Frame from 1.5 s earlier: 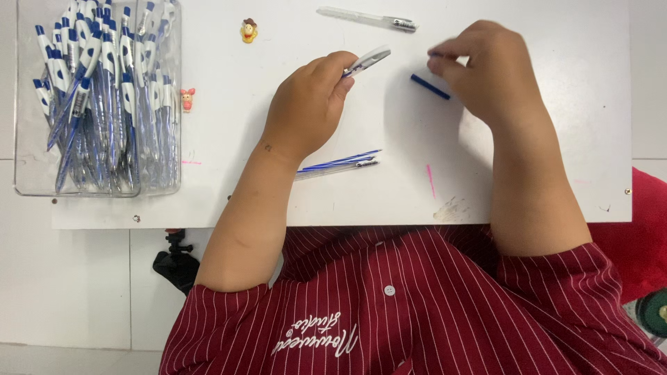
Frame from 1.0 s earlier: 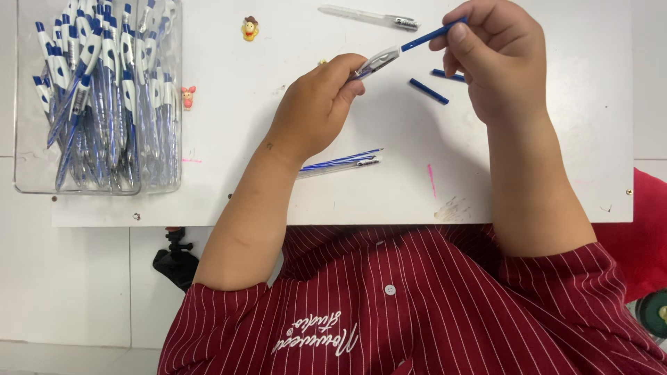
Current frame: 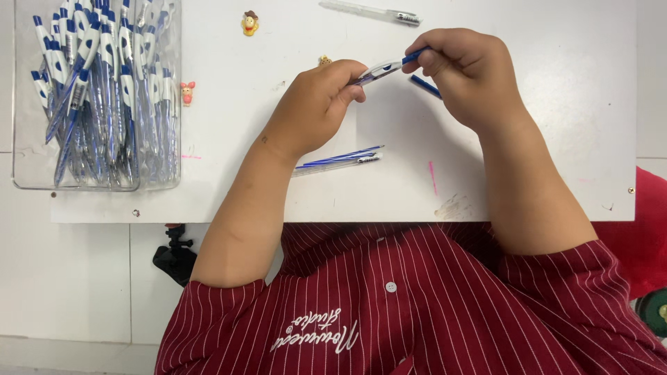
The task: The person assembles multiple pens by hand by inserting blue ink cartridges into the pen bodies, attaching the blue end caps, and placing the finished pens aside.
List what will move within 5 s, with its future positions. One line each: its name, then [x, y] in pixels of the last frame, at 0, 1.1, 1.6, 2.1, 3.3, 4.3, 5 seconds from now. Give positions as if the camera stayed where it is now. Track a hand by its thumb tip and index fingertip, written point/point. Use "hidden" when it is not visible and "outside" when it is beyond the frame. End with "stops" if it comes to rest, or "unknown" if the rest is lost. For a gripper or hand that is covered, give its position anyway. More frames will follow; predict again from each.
clear pen body with white grip: [357, 80] [356, 80] [357, 81] [364, 84] [18, 45] [44, 100] [44, 100]
clear pen body with white grip: [337, 166] [337, 166] [337, 166] [337, 166] [337, 166] [341, 159] [359, 106]
blue ink cartridge: [345, 155] [345, 155] [345, 155] [345, 155] [345, 155] [347, 157] [362, 104]
blue end cap: [452, 72] [452, 72] [452, 72] [452, 72] [452, 72] [437, 69] [429, 58]
left hand: [353, 88]/[362, 92] [353, 88]/[360, 87] [354, 88]/[361, 90] [360, 92]/[367, 91] [26, 57]/[12, 28] [340, 159]/[336, 159] [357, 108]/[356, 108]
right hand: [429, 57]/[408, 56] [422, 54]/[412, 69] [415, 63]/[407, 66] [424, 60]/[420, 72] [496, 9]/outside [447, 72]/[443, 74] [439, 64]/[434, 65]

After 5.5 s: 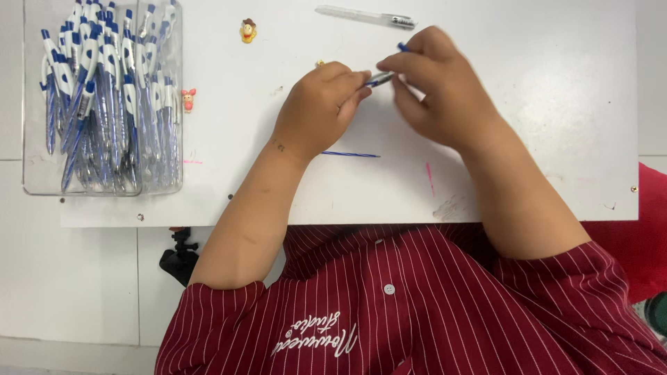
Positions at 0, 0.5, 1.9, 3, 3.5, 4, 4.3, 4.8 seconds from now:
clear pen body with white grip: [360, 89] [336, 67] [351, 102] [361, 83] [357, 78] [353, 81] [350, 80] [356, 85]
blue ink cartridge: [368, 83] [394, 35] [448, 39] [361, 84] [354, 82] [353, 84] [349, 83] [355, 87]
blue end cap: [405, 49] hidden hidden [436, 38] [436, 33] [414, 50] [413, 49] [407, 64]
left hand: [362, 89]/[369, 77] [335, 72]/[343, 64] [373, 98]/[364, 114] [360, 94]/[369, 70] [355, 91]/[363, 84] [352, 92]/[358, 84] [352, 89]/[356, 87] [357, 94]/[360, 97]
right hand: [398, 77]/[380, 65] [449, 32]/[442, 35] [470, 23]/[462, 29] [436, 41]/outside [456, 16]/[449, 22] [421, 50]/[405, 35] [422, 44]/[418, 43] [406, 63]/[405, 76]

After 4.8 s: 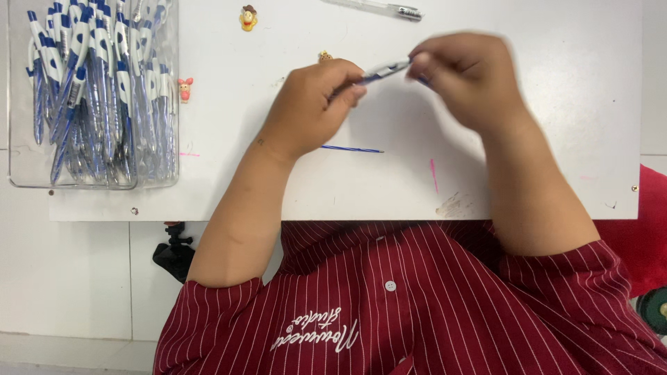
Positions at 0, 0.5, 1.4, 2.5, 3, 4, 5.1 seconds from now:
clear pen body with white grip: [364, 79] [363, 76] [12, 77] hidden hidden hidden hidden
blue ink cartridge: [361, 81] [356, 80] [11, 80] hidden hidden hidden hidden
blue end cap: [413, 58] [411, 54] [21, 23] hidden hidden hidden hidden
clear pen body with white grip: [372, 6] [372, 6] [372, 6] [372, 13] outside [399, 60] [406, 56]
blue ink cartridge: [345, 149] [345, 149] [345, 149] [345, 149] [339, 150] [511, 6] [397, 63]
blue end cap: [425, 81] [425, 81] [425, 81] [415, 47] [351, 149] outside [492, 16]
left hand: [361, 88]/[364, 92] [357, 86]/[359, 87] [16, 85]/[1, 61] [343, 14]/[347, 15] outside/[308, 1] [379, 71]/[399, 61] [377, 67]/[398, 69]
right hand: [412, 58]/[410, 72] [421, 54]/[411, 54] [443, 58]/[444, 50] [424, 55]/[411, 49] [345, 163]/[342, 142] outside outside/[493, 6]

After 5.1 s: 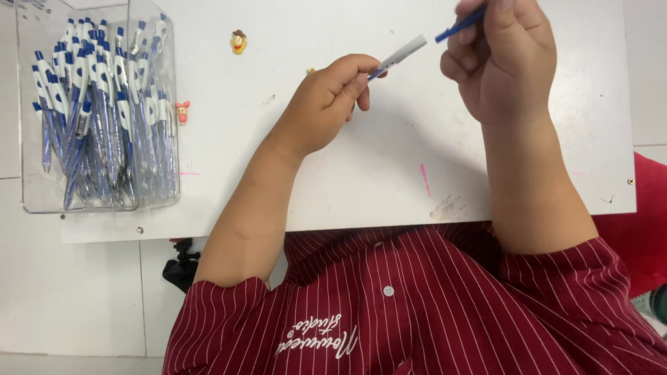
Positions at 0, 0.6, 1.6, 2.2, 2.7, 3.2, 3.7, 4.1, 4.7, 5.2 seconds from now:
clear pen body with white grip: [384, 67] [385, 75] [378, 70] [385, 66] [368, 74] [129, 47] [44, 101] hidden hidden hidden
blue end cap: [462, 24] [443, 39] [424, 40] [414, 59] [408, 71] hidden hidden hidden hidden hidden
left hand: [360, 78]/[381, 79] [358, 83]/[379, 91] [356, 77]/[380, 84] [351, 83]/[354, 88] [342, 75]/[348, 72] [129, 62]/[131, 51] [48, 104]/[56, 103] [12, 103]/[29, 121] [30, 98]/[25, 101] [29, 89]/[37, 100]
right hand: outside/[467, 13] [438, 35]/[407, 28] [430, 28]/[431, 43] [434, 36]/[431, 44] [388, 81]/[388, 70] [416, 48]/[413, 38] [407, 62]/[406, 59] [404, 68]/[403, 63] [407, 73]/[405, 77] [401, 78]/[405, 86]

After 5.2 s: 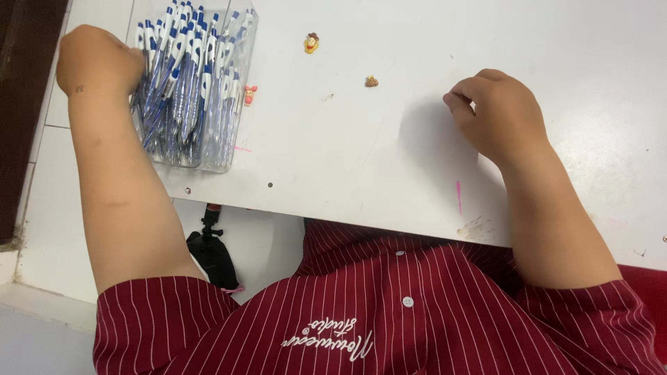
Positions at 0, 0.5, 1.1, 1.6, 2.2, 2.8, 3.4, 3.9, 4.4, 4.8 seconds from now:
blue and white pen: hidden [175, 17] [403, 60] [427, 97] [451, 95] [450, 97] [426, 103] [432, 116] [457, 96] [450, 104]
blue and white pen: hidden hidden hidden hidden hidden [153, 30] [315, 56] [450, 106] [475, 85] [460, 97]
left hand: [128, 54]/[130, 65] outside/[104, 2] [390, 49]/[395, 54] [410, 79]/[414, 72] [130, 92]/[129, 113] [150, 45]/[168, 43] [315, 88]/[337, 90] [418, 149]/[426, 144] [124, 67]/[135, 75] [151, 69]/[153, 77]
right hand: [456, 99]/[457, 107] [451, 95]/[447, 98] [431, 97]/[426, 87] [424, 110]/[425, 86] [460, 104]/[461, 110] [440, 100]/[438, 87] [429, 101]/[423, 93] [412, 107]/[414, 115] [454, 74]/[450, 87] [437, 94]/[441, 103]

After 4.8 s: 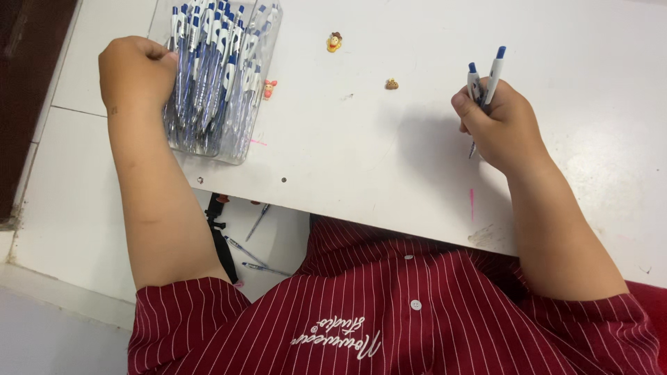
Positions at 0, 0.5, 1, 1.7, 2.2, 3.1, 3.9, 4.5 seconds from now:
blue and white pen: [478, 108] [489, 102] [501, 101] [487, 112] [480, 114] hidden [391, 124] [391, 124]
blue and white pen: [487, 102] [501, 98] [511, 97] [501, 104] [494, 104] hidden [431, 101] [431, 101]
blue and white pen: hidden [173, 62] [118, 40] [351, 62] [357, 72] [398, 92] [492, 114] [516, 110]
left hand: [171, 55]/[173, 63] [177, 65]/[172, 57] [106, 23]/[99, 20] [342, 41]/[348, 25] [353, 55]/[350, 37] [395, 89]/[402, 76] [494, 113]/[493, 117] [396, 108]/[404, 75]
right hand: [461, 99]/[463, 108] [470, 99]/[468, 107] [477, 92]/[477, 101] [461, 97]/[454, 108] [456, 98]/[449, 110] [404, 129]/[394, 112] [545, 89]/[496, 99] [494, 104]/[487, 98]

